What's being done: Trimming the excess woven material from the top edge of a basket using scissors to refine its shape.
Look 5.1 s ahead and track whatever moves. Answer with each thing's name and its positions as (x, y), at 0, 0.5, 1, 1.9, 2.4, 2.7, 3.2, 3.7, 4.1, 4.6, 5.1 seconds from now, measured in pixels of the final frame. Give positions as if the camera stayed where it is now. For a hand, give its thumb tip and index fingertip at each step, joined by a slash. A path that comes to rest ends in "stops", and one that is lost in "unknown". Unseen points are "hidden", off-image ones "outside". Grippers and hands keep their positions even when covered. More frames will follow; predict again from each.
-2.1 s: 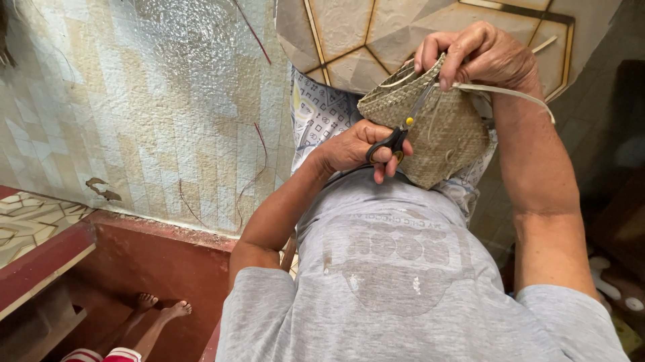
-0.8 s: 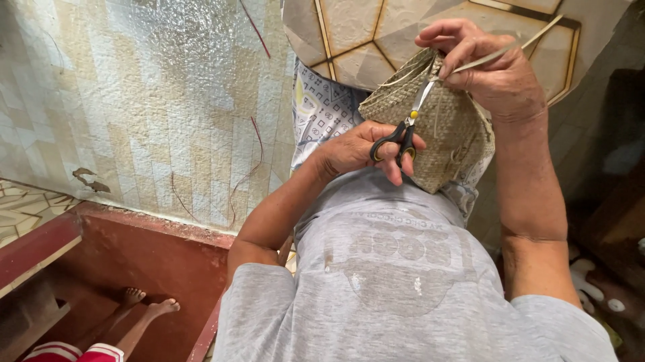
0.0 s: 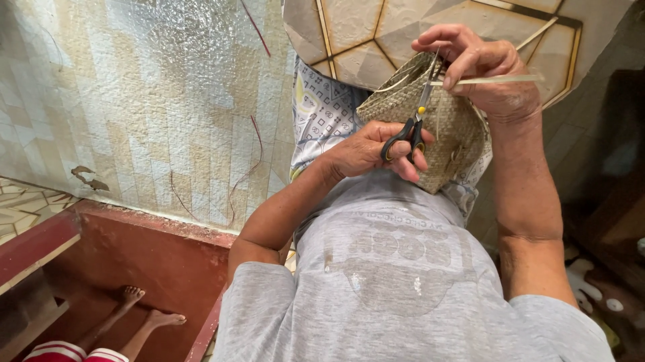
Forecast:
black and yellow scissors: (419, 116) (390, 111) (399, 40) (398, 29) (397, 17) (408, 24) (423, 29) (430, 23) (367, 28) (381, 136) (395, 134)
woven straw basket: (435, 123) (433, 121) (431, 123) (428, 103) (420, 97) (421, 103) (424, 115) (430, 116) (433, 114) stops
pale straw strip: (487, 79) (520, 34) hidden hidden hidden hidden hidden hidden hidden hidden hidden
left hand: (406, 146)/(428, 140) (391, 142)/(404, 131) (404, 85)/(390, 34) (400, 74)/(395, 26) (403, 65)/(394, 18) (410, 69)/(400, 20) (425, 73)/(423, 29) (432, 69)/(427, 25) (388, 70)/(384, 34) (371, 171)/(391, 155) (380, 172)/(398, 159)
right hand: (453, 92)/(454, 88) (480, 58)/(491, 50) (621, 45)/(623, 35) (570, 50)/(577, 48) (460, 115)/(462, 115) (476, 154)/(453, 141) (448, 88)/(439, 59) (446, 91)/(436, 59) (445, 85)/(443, 65) (431, 86)/(434, 77) (443, 78)/(446, 55)

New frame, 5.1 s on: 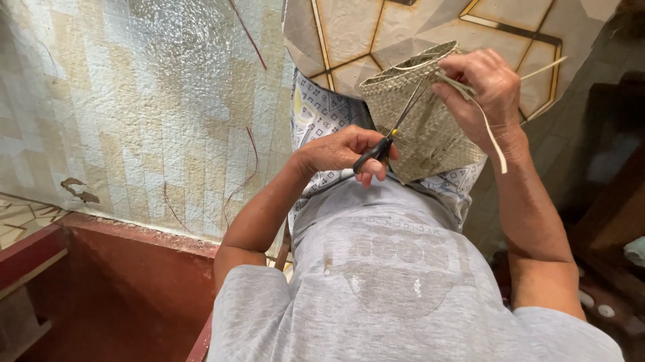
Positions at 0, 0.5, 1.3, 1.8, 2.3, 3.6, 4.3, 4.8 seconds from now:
black and yellow scissors: (391, 137) (392, 129) (385, 124) (390, 116) (390, 108) (419, 39) (422, 41) (409, 46)
woven straw basket: (424, 114) (420, 114) (408, 113) (407, 113) (409, 110) (420, 119) (417, 123) (422, 122)
pale straw strip: (482, 111) (489, 96) (501, 55) (496, 71) (506, 61) hidden hidden hidden
left hand: (378, 173)/(394, 161) (378, 164)/(394, 154) (369, 160)/(389, 152) (374, 146)/(394, 140) (377, 142)/(394, 137) (414, 84)/(423, 37) (422, 84)/(426, 47) (408, 89)/(407, 47)
right hand: (435, 83)/(438, 61) (440, 87)/(448, 77) (426, 81)/(428, 72) (422, 90)/(424, 80) (424, 86)/(426, 76) (446, 86)/(447, 49) (448, 97)/(431, 66) (444, 96)/(439, 76)

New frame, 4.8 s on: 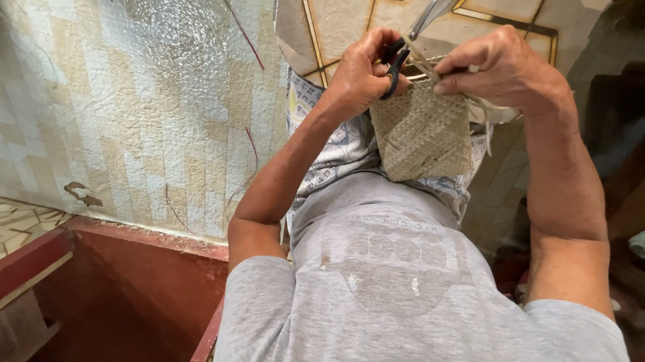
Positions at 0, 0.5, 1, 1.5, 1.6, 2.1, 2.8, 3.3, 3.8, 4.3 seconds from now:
black and yellow scissors: (406, 45) (376, 45) (403, 126) (400, 129) (401, 129) (403, 118) (405, 108) (383, 103) (401, 38) (421, 31)
woven straw basket: (421, 121) (422, 114) (415, 109) (414, 110) (415, 110) (411, 111) (412, 111) (416, 110) (416, 114) (413, 120)
pale straw strip: hidden (462, 87) (458, 83) (481, 70) (487, 73) (476, 80) (469, 79) (495, 57) (615, 23) hidden
left hand: (406, 88)/(405, 46) (390, 84)/(377, 35) (392, 162)/(404, 147) (392, 161)/(403, 154) (392, 160)/(403, 153) (391, 152)/(409, 144) (393, 137)/(410, 131) (385, 136)/(396, 117) (401, 73)/(389, 20) (421, 80)/(429, 26)
right hand: (443, 95)/(437, 75) (438, 91)/(441, 49) (439, 87)/(444, 69) (446, 76)/(450, 65) (446, 79)/(452, 69) (441, 89)/(448, 78) (434, 89)/(440, 78) (476, 64)/(483, 58) (589, 42)/(626, 7) (449, 82)/(447, 58)

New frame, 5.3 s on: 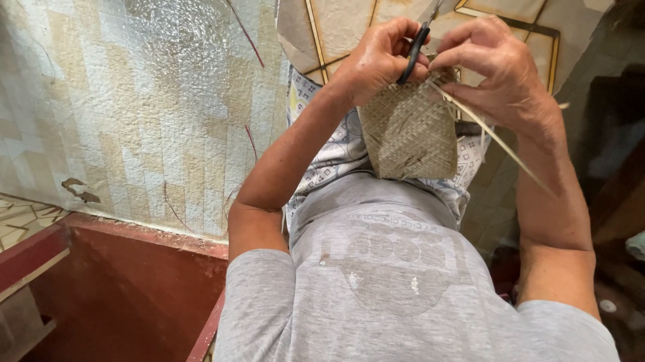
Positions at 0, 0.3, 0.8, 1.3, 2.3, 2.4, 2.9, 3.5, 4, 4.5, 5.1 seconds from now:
black and yellow scissors: (422, 33) (413, 30) (386, 75) (405, 134) (403, 109) (404, 109) (355, 74) (376, 69) (326, 34) (343, 49) (377, 75)
woven straw basket: (409, 121) (413, 118) (416, 111) stops
pale straw strip: (494, 136) (476, 135) (457, 104) (550, 105) (518, 105) (521, 105) (443, 98) (417, 124) (405, 97) (421, 135) (425, 105)
left hand: (427, 74)/(430, 40) (417, 70)/(417, 29) (392, 117)/(401, 91) (391, 168)/(405, 159) (385, 137)/(403, 132) (386, 138)/(404, 133) (392, 117)/(385, 77) (408, 107)/(385, 61) (368, 67)/(335, 26) (386, 79)/(356, 39) (411, 108)/(387, 52)
right hand: (441, 89)/(436, 67) (443, 94)/(438, 69) (444, 71)/(451, 63) (457, 83)/(464, 71) (441, 87)/(445, 79) (442, 85)/(446, 77) (436, 106)/(443, 123) (421, 137)/(432, 145) (452, 150)/(474, 161) (551, 70)/(560, 57) (432, 114)/(427, 110)

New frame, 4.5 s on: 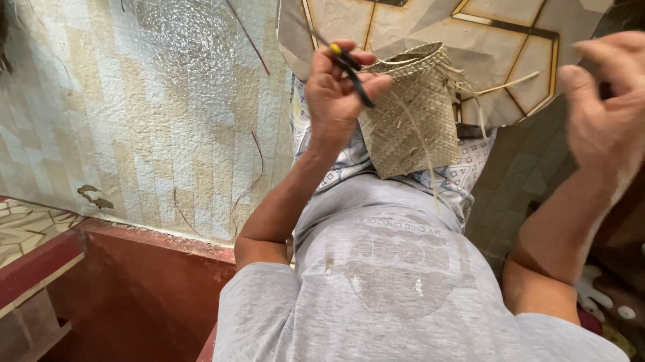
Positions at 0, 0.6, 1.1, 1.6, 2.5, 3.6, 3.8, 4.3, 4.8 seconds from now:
black and yellow scissors: (339, 53) (373, 78) (393, 87) (372, 84) (346, 86) (351, 98) (339, 94) (347, 83) (357, 83)
pale straw strip: (418, 136) (421, 107) (412, 106) (428, 97) (395, 109) (430, 96) (428, 96) (424, 95) (469, 63)
left hand: (382, 82)/(352, 44) (408, 109)/(381, 55) (408, 109)/(383, 67) (400, 124)/(380, 75) (385, 115)/(359, 81) (378, 138)/(357, 92) (372, 126)/(348, 86) (378, 113)/(353, 78) (391, 116)/(360, 75)
right hand: (549, 68)/(557, 54) (430, 115)/(424, 111) (418, 109)/(412, 104) (461, 73)/(454, 76) (402, 109)/(396, 106) (533, 28)/(524, 34) (530, 38)/(522, 45) (440, 117)/(433, 106) (399, 107)/(399, 107)

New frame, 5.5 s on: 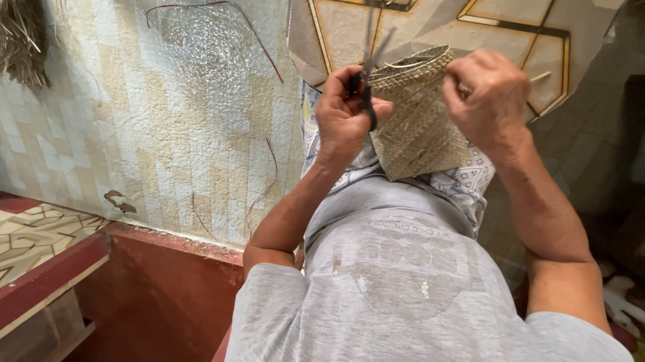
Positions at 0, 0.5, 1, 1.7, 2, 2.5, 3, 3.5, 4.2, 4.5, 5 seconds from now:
black and yellow scissors: (366, 80) (306, 70) (341, 81) (422, 42) (419, 40) (419, 39) (379, 32) (399, 139) (414, 141) (415, 128) (408, 108)
woven straw basket: (418, 113) (418, 113) (418, 113) (425, 143) (422, 142) (421, 142) (424, 136) (422, 127) (419, 124) (413, 122) (413, 103)
long pale straw strip: hidden hidden hidden hidden hidden hidden hidden (571, 129) (579, 65) (570, 94) (473, 83)
left hand: (387, 106)/(362, 70) (339, 93)/(304, 61) (362, 101)/(331, 70) (437, 88)/(421, 30) (436, 85)/(419, 28) (436, 87)/(420, 28) (411, 78)/(398, 22) (380, 162)/(408, 163) (391, 169)/(416, 167) (393, 159)/(416, 156) (388, 142)/(412, 134)
right hand: (452, 70)/(449, 76) outside/(530, 1) (466, 31)/(473, 20) (462, 92)/(459, 86) (472, 106)/(455, 87) (468, 113)/(452, 90) (463, 98)/(457, 85) (466, 112)/(470, 60) (473, 105)/(481, 94) (464, 105)/(471, 94) (444, 80)/(449, 79)

